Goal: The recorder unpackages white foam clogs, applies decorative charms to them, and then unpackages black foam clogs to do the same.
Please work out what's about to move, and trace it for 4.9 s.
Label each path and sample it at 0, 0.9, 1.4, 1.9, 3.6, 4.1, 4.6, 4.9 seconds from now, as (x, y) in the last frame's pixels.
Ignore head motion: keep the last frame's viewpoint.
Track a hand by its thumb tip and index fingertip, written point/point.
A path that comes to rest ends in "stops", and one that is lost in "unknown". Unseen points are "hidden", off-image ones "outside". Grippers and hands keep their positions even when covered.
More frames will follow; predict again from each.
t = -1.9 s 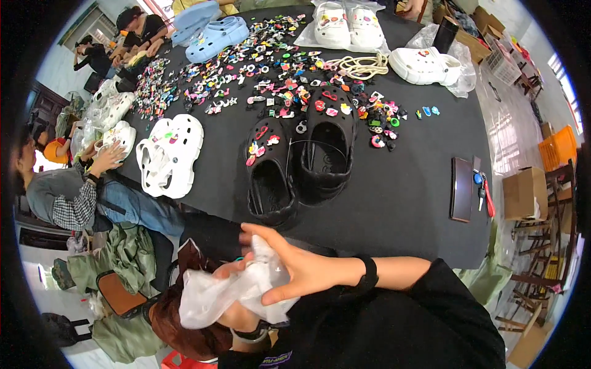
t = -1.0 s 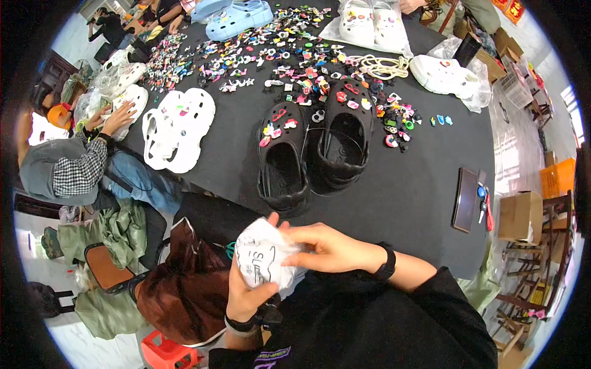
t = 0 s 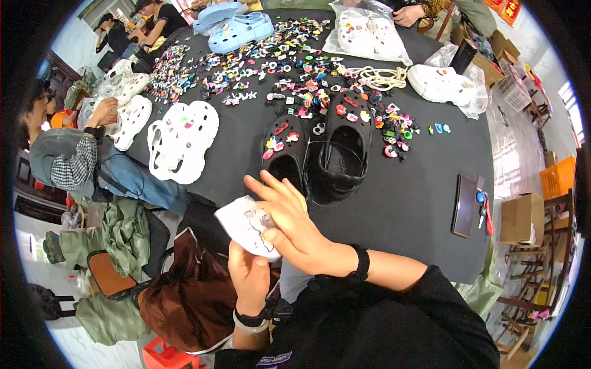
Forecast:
crumpled white plastic bag: (248, 226) hidden hidden (247, 177) stops
black foam clog with charms: (284, 157) (287, 152) (293, 159) (287, 163) (257, 170) stops
black foam clog with charms: (344, 144) (344, 144) (344, 144) (345, 144) (308, 173) stops
thin white string: (325, 142) (325, 142) (325, 142) (325, 142) (281, 240) (298, 208) (286, 222) (282, 216)
left hand: (260, 251)/(246, 219) (288, 176)/(282, 165) (277, 179)/(280, 173) (303, 226)/(300, 201) (273, 247)/(269, 238) (258, 262)/(257, 260) (255, 252)/(239, 262) (242, 266)/(246, 270)
right hand: (264, 234)/(251, 201) (304, 223)/(293, 207) (304, 233)/(293, 221) (352, 205)/(339, 192) (289, 232)/(293, 228) (322, 195)/(318, 196) (319, 199)/(316, 203) (314, 193)/(311, 198)

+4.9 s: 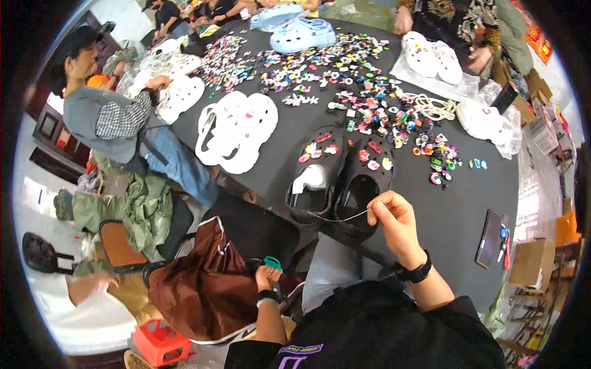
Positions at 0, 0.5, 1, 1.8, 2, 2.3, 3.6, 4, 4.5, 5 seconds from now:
crumpled white plastic bag: (310, 178) (310, 178) (310, 178) (310, 178) (310, 178) (310, 178) (310, 178) (310, 178) (310, 178) (310, 163)
black foam clog with charms: (315, 173) (315, 173) (315, 173) (315, 173) (315, 173) (315, 173) (315, 173) (315, 173) (315, 173) (319, 160)
thin white string: (340, 220) (331, 227) (330, 241) outside hidden hidden hidden hidden hidden hidden
teal-handled scissors: (269, 264) (273, 264) (275, 245) (255, 261) (259, 258) (264, 254) (265, 260) stops
left hand: (265, 264)/(268, 269) (287, 269)/(263, 259) (280, 251)/(265, 240) (261, 261)/(260, 264) (267, 261)/(263, 264) (269, 258)/(259, 259) (289, 347)/(293, 347) (252, 334)/(259, 335) (330, 208)/(317, 181) (335, 197)/(314, 182)
right hand: (376, 204)/(371, 208) (368, 215)/(365, 214) (357, 232)/(357, 231) outside (257, 285)/(251, 282) (289, 273)/(287, 271) (360, 263)/(343, 251) (420, 219)/(406, 209) (410, 179)/(407, 165) (401, 184)/(398, 171)

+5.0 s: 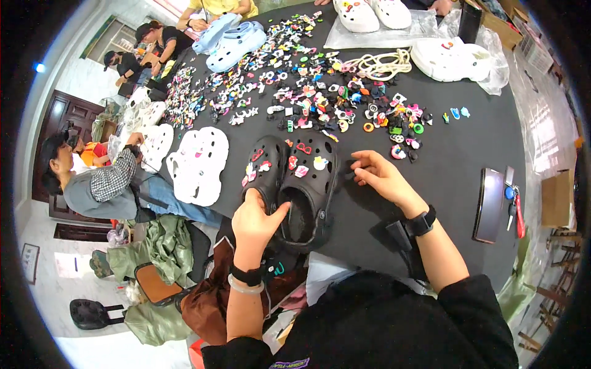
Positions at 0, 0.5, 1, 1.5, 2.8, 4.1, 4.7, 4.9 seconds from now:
crumpled white plastic bag: (248, 187) (245, 172) (269, 147) (278, 155) (286, 153) stops
black foam clog with charms: (263, 175) (277, 166) (294, 167) (296, 180) (296, 167) stops
black foam clog with charms: (307, 189) (290, 217) (274, 209) (258, 213) (260, 205) (259, 203) (240, 213) (240, 213)
small orange shoe charm: hidden hidden hidden hidden hidden (278, 221) (245, 229) (248, 215)
left hand: (287, 207)/(262, 200) (256, 205)/(252, 190) (255, 178)/(265, 164) (255, 180)/(269, 171) (285, 250)/(247, 220) (291, 247)/(248, 220) (251, 239)/(243, 226) (245, 218)/(245, 210)
right hand: (357, 171)/(353, 156) (367, 160)/(364, 147) (347, 203)/(341, 170) (344, 215)/(347, 209) (370, 134)/(372, 130) (279, 224)/(275, 217) (252, 237)/(247, 232) (267, 210)/(257, 199)

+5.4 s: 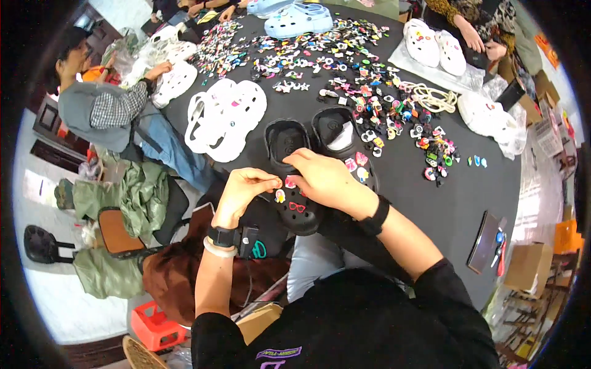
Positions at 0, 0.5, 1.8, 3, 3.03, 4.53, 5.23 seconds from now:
left hand: (275, 184)/(277, 180) (273, 184)/(266, 169) (290, 174)/(286, 160) (288, 175)/(287, 171) (287, 175)/(288, 171) (288, 182)/(282, 171) (269, 183)/(269, 172)
right hand: (294, 180)/(292, 163) (283, 178)/(289, 167) (285, 171)/(296, 160) (280, 170)/(284, 159) (279, 170)/(284, 159) (287, 174)/(288, 166) (412, 144)/(403, 129)

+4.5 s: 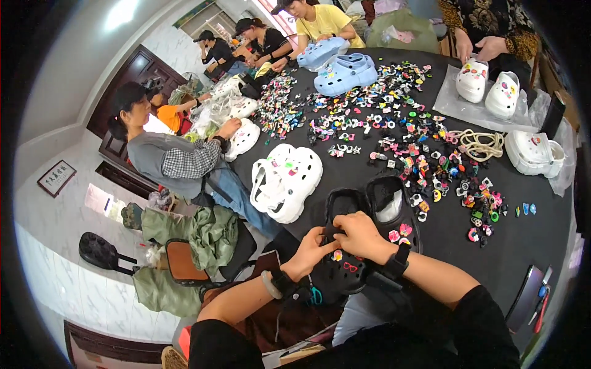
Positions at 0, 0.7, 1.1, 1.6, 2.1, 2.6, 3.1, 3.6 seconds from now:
crumpled white plastic bag: (391, 207) (391, 207) (391, 207) (391, 207) (391, 207) (391, 207) (393, 198) (296, 204)
black foam clog with charms: (395, 220) (395, 220) (395, 220) (395, 220) (395, 220) (395, 220) (393, 223) (320, 192)
black foam clog with charms: (349, 240) (345, 237) (340, 241) (340, 241) (340, 241) (350, 236) (347, 234) (347, 227)
small orange shoe charm: hidden (332, 242) (327, 246) (328, 245) (324, 246) (334, 237) (331, 228) (346, 229)
left hand: (338, 243)/(335, 231) (321, 244)/(323, 232) (328, 253)/(327, 242) (333, 250)/(332, 238) (327, 232)/(329, 213) (353, 226)/(369, 199) (366, 222)/(378, 214) (306, 214)/(318, 203)
right hand: (337, 236)/(338, 229) (436, 218)/(429, 203) (437, 240)/(431, 237) (435, 241)/(429, 238) (429, 242)/(423, 239) (427, 242)/(421, 240) stops

